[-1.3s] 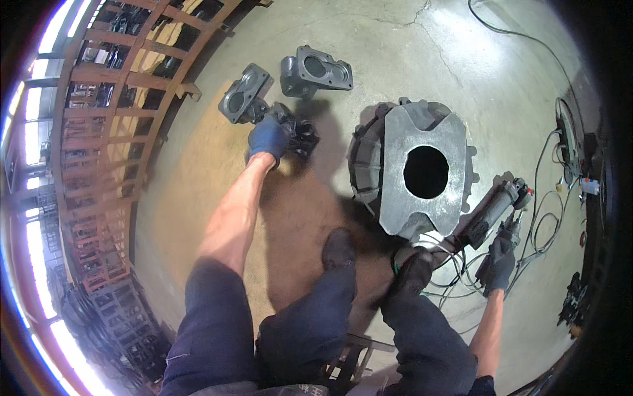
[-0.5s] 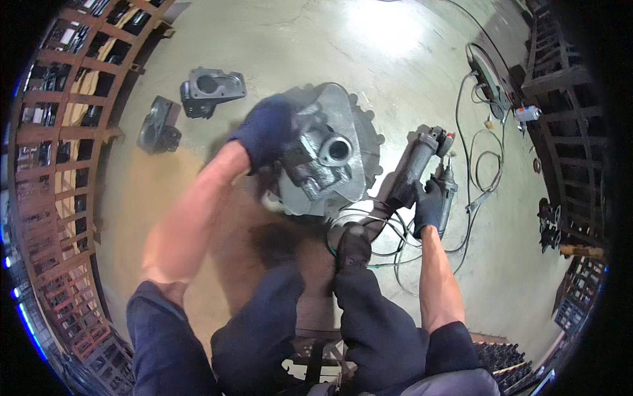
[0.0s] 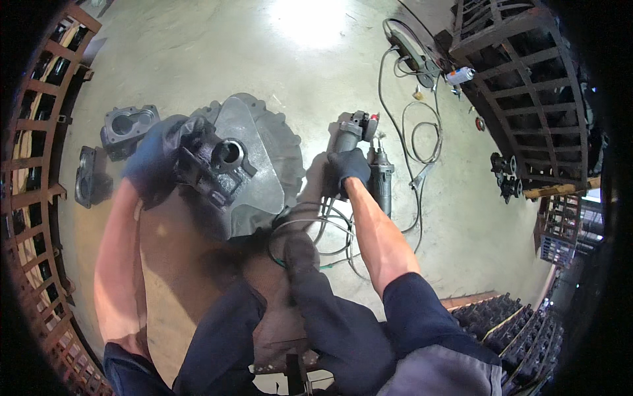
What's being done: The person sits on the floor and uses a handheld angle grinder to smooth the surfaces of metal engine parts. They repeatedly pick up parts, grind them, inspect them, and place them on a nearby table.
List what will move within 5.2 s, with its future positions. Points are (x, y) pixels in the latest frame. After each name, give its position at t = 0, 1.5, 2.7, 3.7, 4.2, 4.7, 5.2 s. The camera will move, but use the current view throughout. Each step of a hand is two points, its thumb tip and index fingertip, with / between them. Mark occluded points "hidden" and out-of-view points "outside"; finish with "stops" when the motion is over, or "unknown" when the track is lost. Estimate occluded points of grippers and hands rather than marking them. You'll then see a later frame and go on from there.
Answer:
dark cast metal housing with flanges: (213, 163) (193, 175) stops
angle grinder with red disc: (344, 150) (445, 184) (329, 165) (299, 157) (298, 155) (294, 155) (289, 165)
left hand: (193, 149)/(204, 128) (444, 240)/(432, 209) (422, 232)/(389, 188) (415, 207)/(399, 175) (415, 200)/(394, 169) (413, 201)/(392, 166) (417, 215)/(392, 174)
right hand: (331, 155)/(349, 159) (440, 220)/(429, 179) (328, 195)/(336, 166) (306, 202)/(318, 156) (304, 202)/(313, 155) (306, 199)/(315, 154) (302, 211)/(313, 163)

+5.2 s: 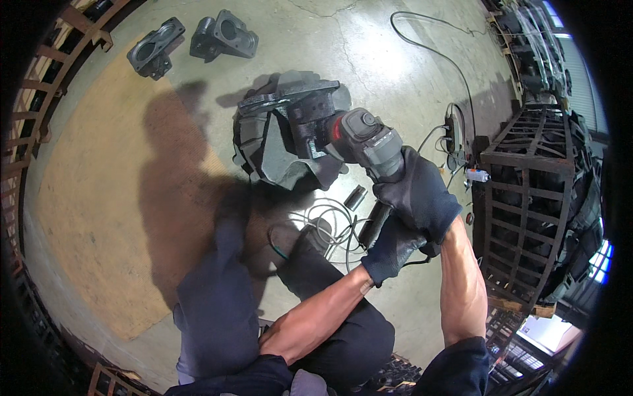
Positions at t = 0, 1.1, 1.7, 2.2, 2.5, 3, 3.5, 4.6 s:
angle grinder with red disc: (382, 158) (383, 150) (385, 154) (392, 154) (394, 156) (387, 154) (417, 177) (391, 163)
left hand: (428, 237)/(422, 205) (421, 231)/(416, 205) (422, 232)/(415, 204) (425, 234)/(422, 211) (422, 234)/(416, 209) (419, 237)/(417, 215) (425, 256)/(425, 244) (417, 246)/(415, 225)
right hand: (379, 190)/(394, 167) (385, 179)/(395, 161) (383, 183)/(396, 163) (388, 184)/(398, 166) (392, 182)/(400, 168) (384, 182)/(396, 166) (407, 203)/(411, 191) (387, 193)/(398, 175)

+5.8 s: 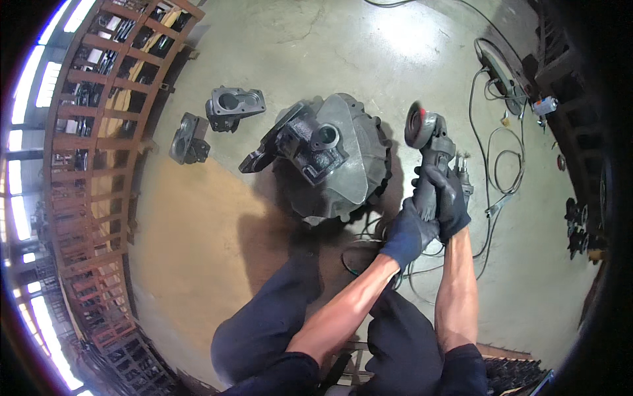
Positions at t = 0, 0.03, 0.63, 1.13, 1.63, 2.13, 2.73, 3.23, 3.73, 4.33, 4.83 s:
dark cast metal housing with flanges: (305, 147) (305, 147) (305, 147) (305, 147) (303, 149) (318, 150) (320, 151) (314, 153) (314, 152) (310, 146) (309, 182)
angle grinder with red disc: (432, 163) (433, 162) (410, 150) (399, 152) (407, 152) stops
small metal cylinder plug: hidden hidden hidden hidden (406, 169) (335, 135) (327, 137) (332, 135) (331, 133) (425, 194) (423, 197)
left hand: (433, 222)/(417, 202) (430, 219)/(415, 200) (418, 185)/(396, 170) (418, 197)/(406, 180) (290, 116)/(289, 122) (301, 110)/(305, 116) (302, 112)/(307, 110) (302, 110)/(306, 114) (303, 108)/(306, 113) (299, 135)/(311, 119) (298, 191)/(284, 188)
right hand: (429, 175)/(424, 168) (427, 177)/(425, 169) (423, 193)/(427, 191) (429, 208)/(425, 212) (405, 189)/(407, 153) (346, 139)/(344, 118) (340, 133)/(334, 124) (332, 139)/(335, 128) (339, 131)/(329, 120) (434, 191)/(430, 195) (423, 215)/(423, 217)

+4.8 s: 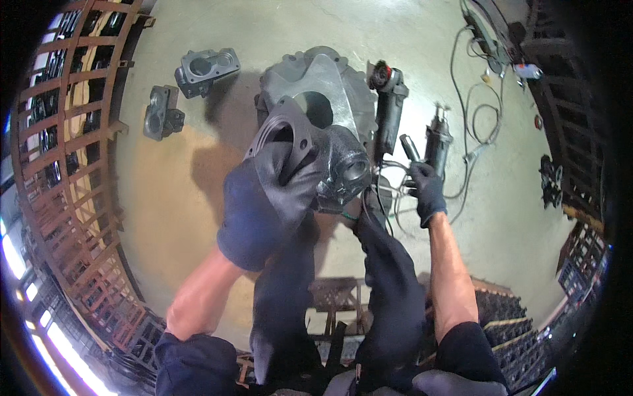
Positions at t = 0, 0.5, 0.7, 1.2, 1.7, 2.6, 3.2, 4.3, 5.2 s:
dark cast metal housing with flanges: (321, 158) (376, 257) (395, 317) outside outside outside outside (544, 348) (564, 338)
right hand: (410, 166)/(409, 166) (400, 351)/(360, 291) outside unknown

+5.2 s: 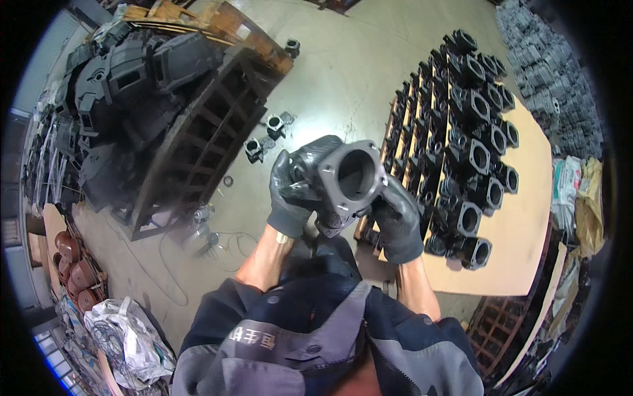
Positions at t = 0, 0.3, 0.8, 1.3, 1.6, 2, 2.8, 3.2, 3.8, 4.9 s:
dark cast metal housing with flanges: (344, 185) (378, 146) (420, 150) (449, 161) (454, 174) (474, 227) (547, 289) (527, 265) (492, 254) (479, 236)
left hand: (295, 148)/(326, 138) (408, 200)/(376, 179) (401, 215)/(422, 195) (337, 66)/(351, 47) (424, 205)/(456, 192) (493, 243)/(511, 237) (553, 274)/(559, 267) (528, 213)/(530, 207) (467, 222)/(486, 207) (463, 225)/(478, 211)
right hand: (381, 194)/(374, 180) (409, 173)/(393, 158) (426, 154)/(416, 136) (452, 167)/(449, 149) (459, 199)/(460, 185) (467, 267)/(469, 264) (526, 306)/(548, 302) (532, 280)/(526, 286) (500, 262)/(496, 269) (487, 242)/(484, 247)

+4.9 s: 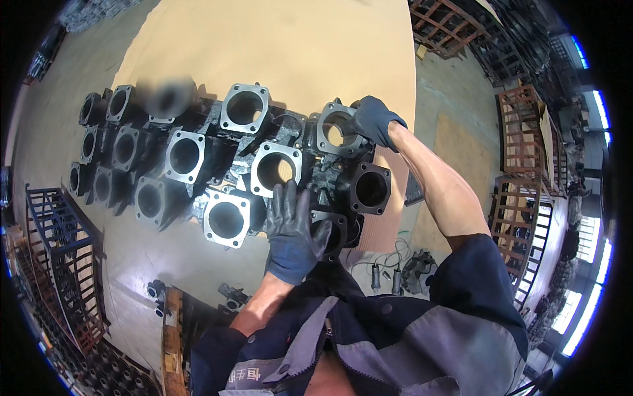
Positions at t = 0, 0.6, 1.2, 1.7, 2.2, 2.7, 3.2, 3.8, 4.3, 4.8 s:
dark cast metal housing with flanges: (336, 134) (339, 136) (338, 139) (371, 181) (371, 181) (371, 181) hidden hidden hidden hidden
left hand: (326, 222)/(304, 191) (325, 225)/(306, 194) (328, 227)/(308, 195) (310, 215)/(298, 191) (426, 274)/(426, 270) (464, 258)/(458, 262) (491, 221)/(490, 218) (486, 246)/(489, 246) (472, 260)/(475, 261) (456, 251)/(458, 255)
right hand: (347, 126)/(353, 122) (348, 119)/(352, 118) (346, 129)/(344, 124) (439, 145)/(440, 136) (386, 321)/(382, 320) (398, 327)/(394, 325) (431, 304)/(425, 303) (429, 298)/(425, 295) (402, 259)/(398, 262) (416, 253)/(412, 251)

